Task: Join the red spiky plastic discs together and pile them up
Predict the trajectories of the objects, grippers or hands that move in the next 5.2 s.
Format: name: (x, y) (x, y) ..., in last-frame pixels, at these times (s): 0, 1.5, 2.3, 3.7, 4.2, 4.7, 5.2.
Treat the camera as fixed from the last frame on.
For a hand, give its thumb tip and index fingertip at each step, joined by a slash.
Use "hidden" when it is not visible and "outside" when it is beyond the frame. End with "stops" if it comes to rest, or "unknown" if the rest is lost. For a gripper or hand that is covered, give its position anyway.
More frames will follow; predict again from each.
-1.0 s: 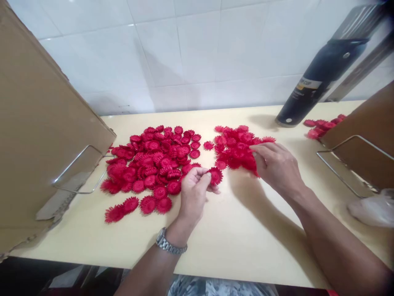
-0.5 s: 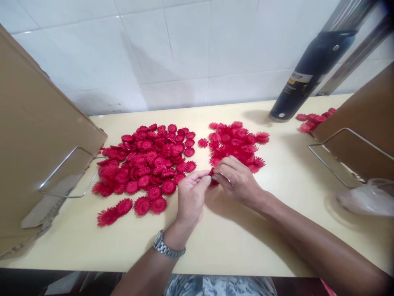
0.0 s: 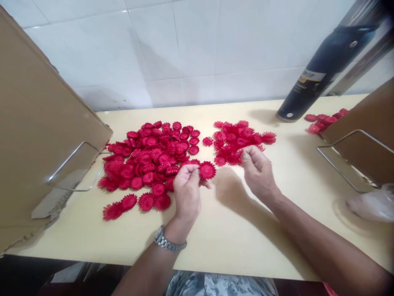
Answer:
small stack of red spiky discs: (207, 170) (218, 173) (218, 177) (223, 176) (208, 171) (219, 172) (216, 175)
left hand: (204, 168)/(201, 170) (217, 174)/(216, 169) (219, 174)/(216, 169) (223, 179)/(220, 166) (208, 171)/(203, 163) (217, 175)/(217, 170) (219, 173)/(218, 171)
right hand: (242, 154)/(241, 162) (221, 174)/(224, 175) (220, 175)/(222, 181) (225, 177)/(228, 184) (248, 151)/(251, 161) (222, 176)/(223, 177) (223, 175)/(221, 183)

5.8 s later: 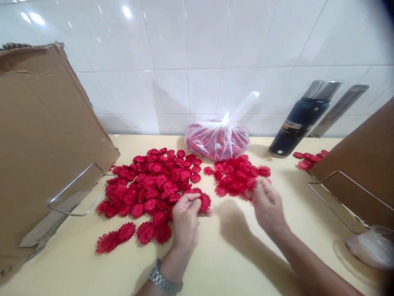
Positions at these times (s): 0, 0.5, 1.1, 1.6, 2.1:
small stack of red spiky discs: (203, 202) (221, 203) (221, 206) (231, 198) (222, 209)
left hand: (208, 197)/(205, 198) (222, 205)/(221, 199) (223, 208)/(226, 200) (220, 205)/(221, 200) (225, 205)/(222, 209)
right hand: (249, 185)/(247, 194) (228, 206)/(227, 207) (225, 210)/(224, 210) (232, 199)/(233, 205) (233, 201)/(233, 208)

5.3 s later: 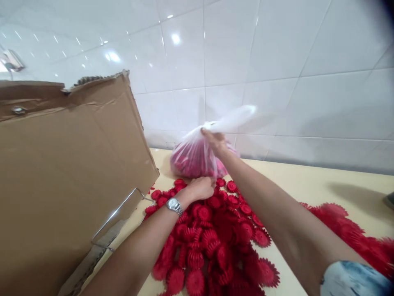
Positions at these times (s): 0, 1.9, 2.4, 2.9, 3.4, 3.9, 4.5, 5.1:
clear plastic bag of red discs: (196, 156) hidden hidden (205, 163) stops

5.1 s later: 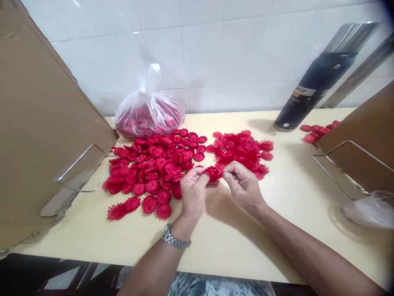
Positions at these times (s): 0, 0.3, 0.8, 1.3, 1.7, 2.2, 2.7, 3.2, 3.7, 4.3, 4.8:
small stack of red spiky discs: (211, 173) (212, 173) (216, 174) (205, 174) (216, 179) (216, 172) (220, 174) (217, 174) (220, 175) (220, 183) (216, 177)
left hand: (214, 173)/(213, 173) (210, 172)/(207, 171) (216, 174)/(213, 174) (211, 171)/(206, 175) (217, 175)/(215, 173) (218, 173)/(213, 167) (221, 170)/(213, 167) (216, 174)/(213, 174) (217, 178)/(217, 169) (221, 178)/(218, 177) (209, 172)/(205, 173)
right hand: (225, 173)/(226, 178) (233, 163)/(234, 170) (233, 168)/(229, 165) (249, 154)/(248, 161) (233, 167)/(230, 165) (222, 169)/(218, 175) (225, 168)/(227, 172) (217, 180)/(219, 181) (223, 177)/(225, 183) (223, 181)/(229, 184) (239, 159)/(242, 170)

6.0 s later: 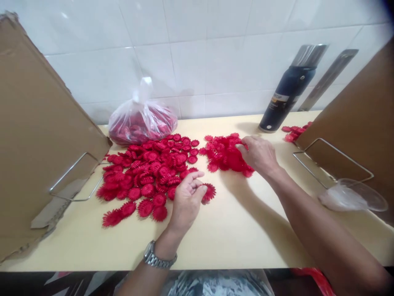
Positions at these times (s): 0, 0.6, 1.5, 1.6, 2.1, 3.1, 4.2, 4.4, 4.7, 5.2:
small stack of red spiky discs: (208, 192) (200, 189) (208, 188) (207, 188) (210, 191) (208, 190) (204, 197) (204, 198) (208, 180) (209, 171)
red spiky plastic disc: hidden hidden hidden hidden hidden (214, 181) (213, 181) (213, 184) (218, 174) (216, 165)
left hand: (206, 185)/(202, 176) (206, 186)/(204, 190) (210, 189)/(215, 200) (211, 188)/(215, 198) (210, 192)/(215, 198) (205, 189)/(205, 200) (201, 197)/(199, 212) (199, 199)/(198, 214) (207, 181)/(203, 191) (211, 165)/(208, 173)
right hand: (240, 146)/(242, 149) (209, 193)/(207, 196) (210, 187)/(212, 194) (211, 186)/(211, 193) (212, 183)/(216, 196) (211, 182)/(215, 189) (214, 181)/(218, 190) (214, 183)/(219, 192) (217, 174)/(223, 182) (215, 169)/(219, 173)

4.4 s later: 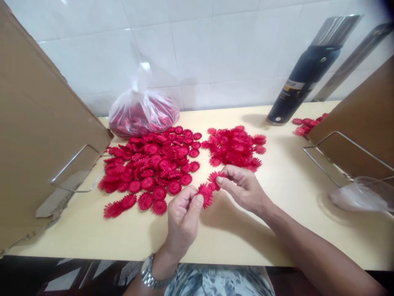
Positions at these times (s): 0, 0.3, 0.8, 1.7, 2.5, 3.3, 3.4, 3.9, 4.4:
small stack of red spiky discs: (204, 195) (209, 175) (211, 166) (197, 151) (212, 173) (213, 145) (220, 140) (208, 165) (210, 175)
red spiky plastic disc: (215, 180) (220, 170) (218, 160) (204, 129) (224, 171) hidden hidden hidden hidden
left hand: (200, 195)/(198, 210) (208, 176)/(204, 187) (214, 160)/(209, 168) (205, 152)/(201, 155) (220, 174)/(216, 178) (221, 148)/(221, 146) (225, 142)/(223, 136) (217, 167)/(216, 161) (212, 193)/(218, 164)
right hand: (216, 179)/(221, 188) (219, 169)/(225, 177) (217, 164)/(222, 168) (204, 131)/(205, 135) (216, 175)/(230, 178) (247, 135)/(242, 138) (249, 135)/(242, 134) (220, 161)/(219, 164) (212, 176)/(211, 180)

